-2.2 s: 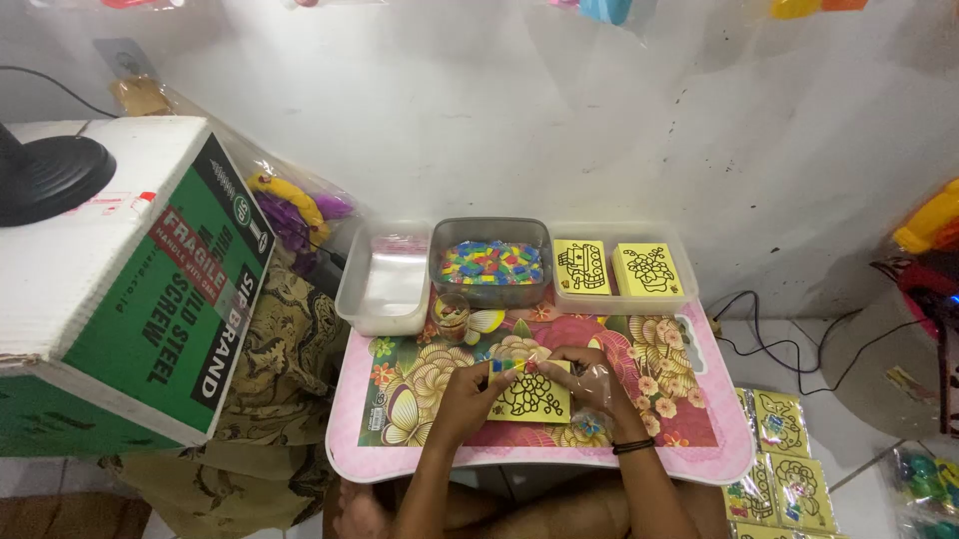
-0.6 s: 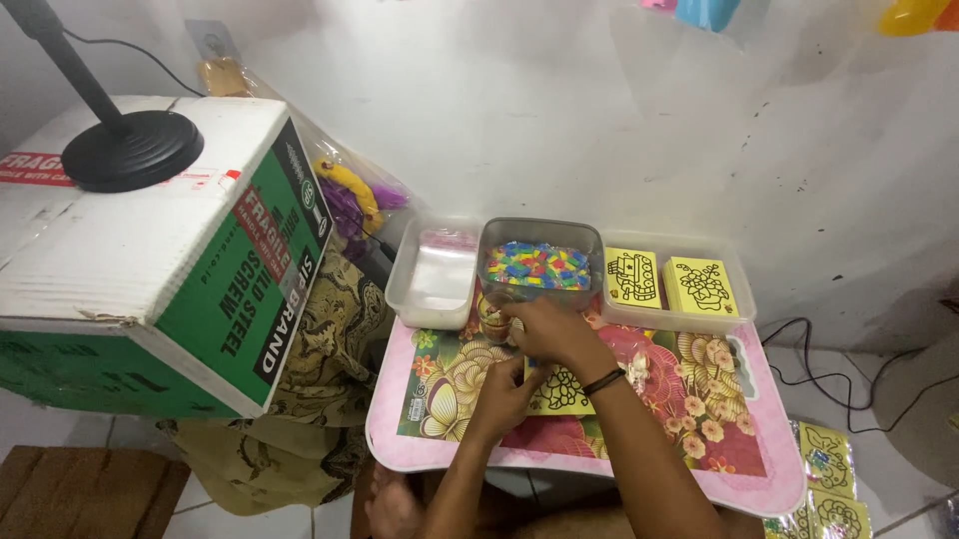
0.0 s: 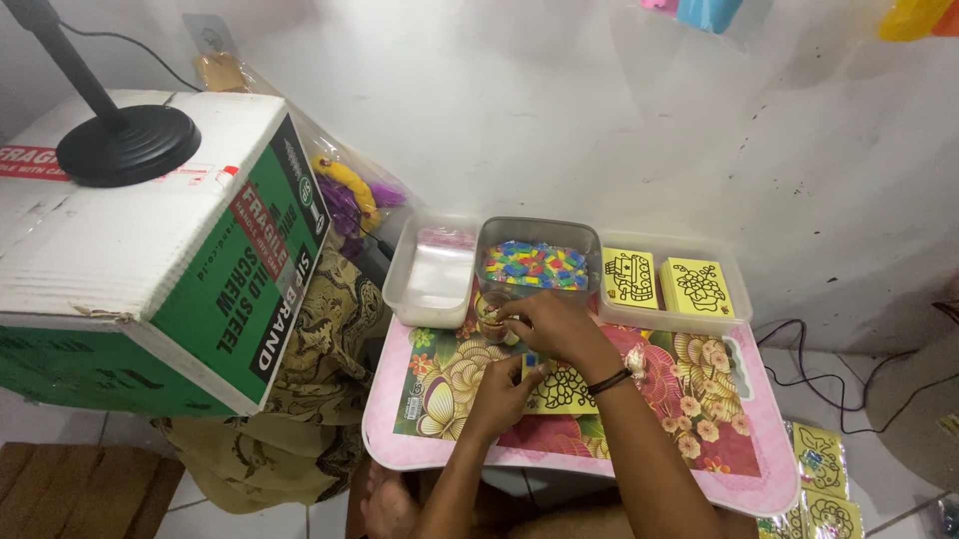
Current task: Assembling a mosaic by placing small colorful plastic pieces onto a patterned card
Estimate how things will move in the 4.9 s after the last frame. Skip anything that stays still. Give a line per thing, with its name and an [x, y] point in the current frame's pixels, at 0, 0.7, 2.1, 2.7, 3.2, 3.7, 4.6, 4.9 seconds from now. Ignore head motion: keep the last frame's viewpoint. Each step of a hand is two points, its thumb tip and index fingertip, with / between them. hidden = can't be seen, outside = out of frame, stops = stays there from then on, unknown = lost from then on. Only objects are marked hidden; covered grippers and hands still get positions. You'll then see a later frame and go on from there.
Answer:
thin wooden stick: [496, 317] [522, 304] hidden [650, 363] [635, 373] stops
right hand: [511, 322]/[498, 317] [536, 296]/[523, 295] [656, 362]/[663, 371] [648, 367]/[652, 370] [638, 383]/[637, 368] [655, 366]/[648, 368] [648, 384]/[640, 369] [655, 373]/[649, 364]

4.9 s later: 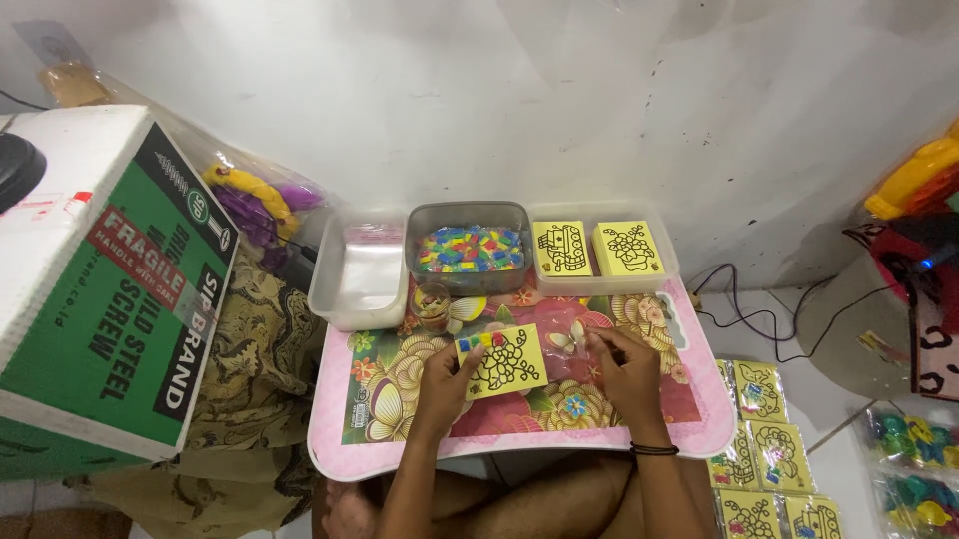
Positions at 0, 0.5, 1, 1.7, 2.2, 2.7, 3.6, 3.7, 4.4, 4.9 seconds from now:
clear plastic sleeve: [568, 346] [568, 346] [568, 346] [563, 353] [560, 352] [554, 360] [548, 325] [550, 320] [514, 309] [494, 310]
left hand: [486, 343]/[495, 354] [486, 345]/[495, 357] [486, 343]/[495, 352] [485, 344]/[490, 360] [486, 344]/[489, 363] [487, 340]/[488, 362] [490, 343]/[491, 368] [492, 352]/[487, 382] [502, 369]/[487, 341] [503, 367]/[471, 328]
right hand: [592, 338]/[586, 330] [594, 341]/[589, 337] [595, 336]/[605, 325] [552, 350]/[556, 342] [534, 356]/[535, 346] [525, 370]/[525, 364] [545, 358]/[592, 297] [551, 356]/[600, 298] [536, 367]/[577, 292] [524, 377]/[552, 303]

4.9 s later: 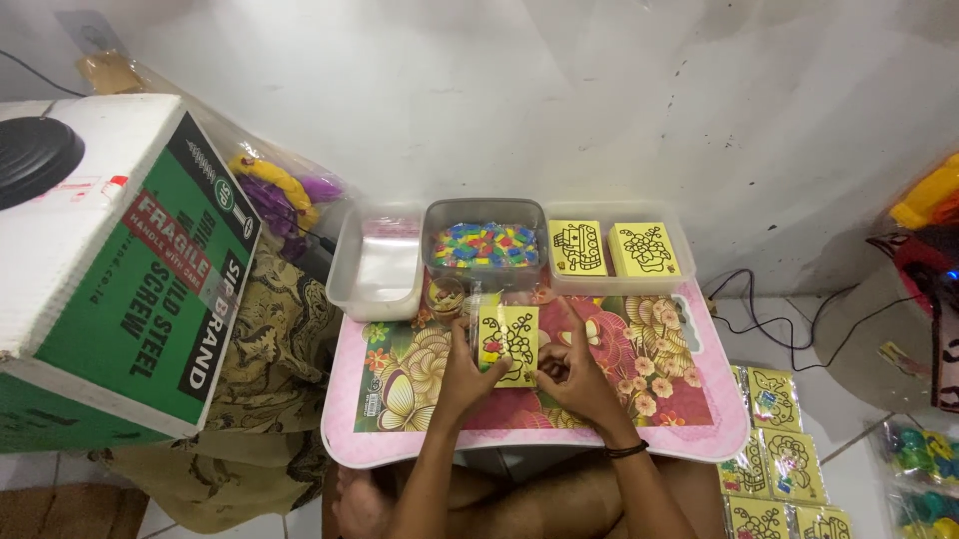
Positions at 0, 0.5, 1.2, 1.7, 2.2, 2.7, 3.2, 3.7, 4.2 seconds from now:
clear plastic sleeve: [506, 305] [507, 302] [499, 302] [499, 302] [493, 303] [500, 307] [511, 325] [516, 336] [517, 338]
left hand: [514, 362]/[483, 322] [521, 353]/[484, 317] [518, 352]/[483, 322] [515, 353]/[484, 317] [513, 349]/[479, 314] [523, 353]/[488, 317] [528, 363]/[503, 329] [527, 366]/[506, 341] [534, 370]/[508, 338]
right hand: [534, 373]/[565, 300] [532, 373]/[556, 299] [531, 376]/[550, 300] [537, 372]/[559, 300] [536, 373]/[551, 305] stops

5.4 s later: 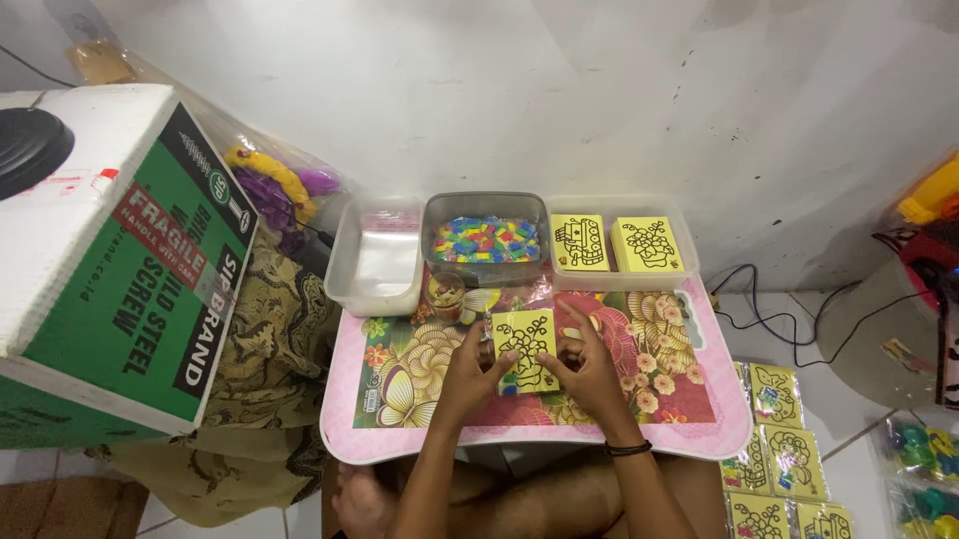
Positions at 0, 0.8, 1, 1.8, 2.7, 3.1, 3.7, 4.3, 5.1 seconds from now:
yellow picture card with a strip of colorful pieces: [526, 352] [524, 353] [523, 355] [528, 363] [528, 372] [530, 375] [531, 377] [536, 376] [540, 369]
clear plastic sleeve: [524, 338] [522, 340] [523, 341] [528, 350] [528, 367] [530, 374] [531, 375] [536, 375] [540, 369]
left hand: [521, 349]/[501, 319] [516, 349]/[500, 320] [514, 350]/[503, 324] [508, 340]/[506, 332] [500, 344]/[500, 319] [497, 338]/[502, 334] [497, 339]/[502, 343] [503, 341]/[506, 347] [505, 341]/[510, 343]
right hand: [539, 355]/[559, 300] [547, 351]/[555, 305] [549, 357]/[562, 305] [558, 354]/[571, 298] [554, 347]/[550, 328] [556, 346]/[551, 336] [557, 342]/[556, 337] [557, 340]/[555, 333] [565, 335]/[568, 337]

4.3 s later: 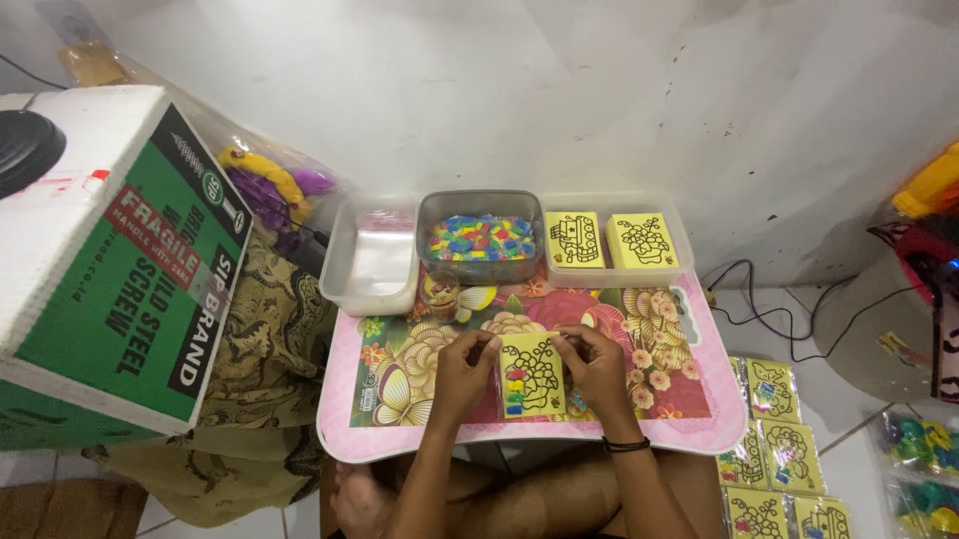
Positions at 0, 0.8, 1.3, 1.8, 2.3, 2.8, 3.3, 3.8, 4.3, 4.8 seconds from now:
yellow picture card with a strip of colorful pieces: [532, 374] [535, 367] [529, 363] [532, 358] [535, 354] [537, 354] [538, 356] [530, 357] [527, 355] [637, 352]
clear plastic sleeve: [532, 373] [535, 367] [529, 363] [532, 358] [535, 354] [537, 354] [538, 356] [530, 357] [527, 355] [637, 352]
right hand: [552, 337]/[550, 331] [561, 333]/[563, 334] [559, 339]/[558, 333] [563, 339]/[562, 335] [563, 336]/[563, 334] [566, 334]/[565, 333] [568, 331]/[566, 332] [563, 336]/[559, 334] [560, 340]/[559, 336] [669, 341]/[666, 336]

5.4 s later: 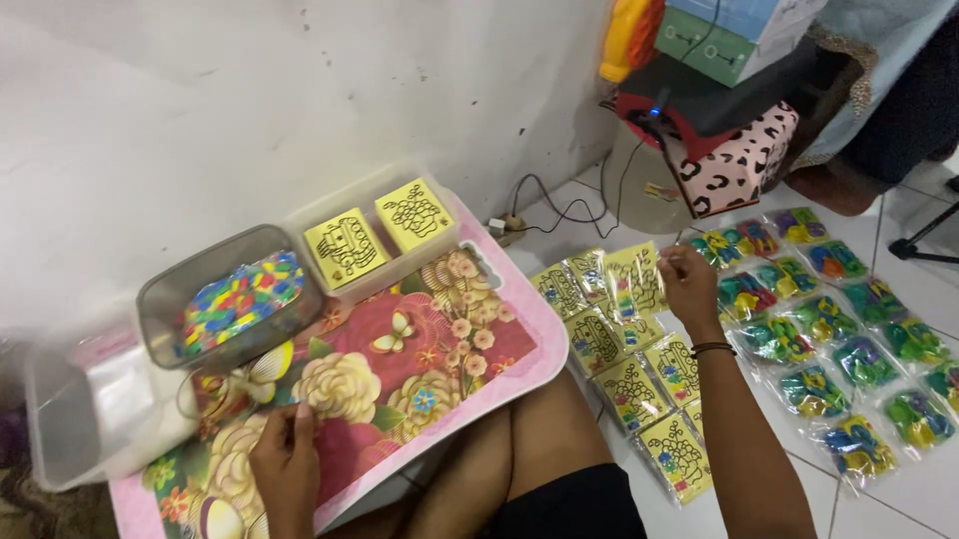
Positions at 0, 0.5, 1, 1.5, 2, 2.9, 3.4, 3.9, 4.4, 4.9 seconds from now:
yellow picture card with a strip of colorful pieces: [635, 281] [630, 323] [631, 325] [631, 330] [634, 324] [633, 323] [634, 322] [629, 325] [626, 325] [637, 332]
clear plastic sleeve: [635, 281] [630, 323] [631, 325] [631, 330] [634, 324] [633, 323] [634, 322] [629, 325] [626, 325] [637, 332]
left hand: [302, 408]/[314, 417] [289, 410]/[300, 416] [284, 406]/[294, 414] [295, 396]/[307, 409] stops
right hand: [661, 260]/[661, 257] [650, 304]/[648, 302] [619, 326]/[626, 298] [621, 329]/[626, 305] [601, 345]/[614, 327] [606, 329]/[614, 320] [599, 333]/[610, 330] [625, 331]/[630, 313] [622, 326]/[630, 305] [574, 367]/[569, 333]

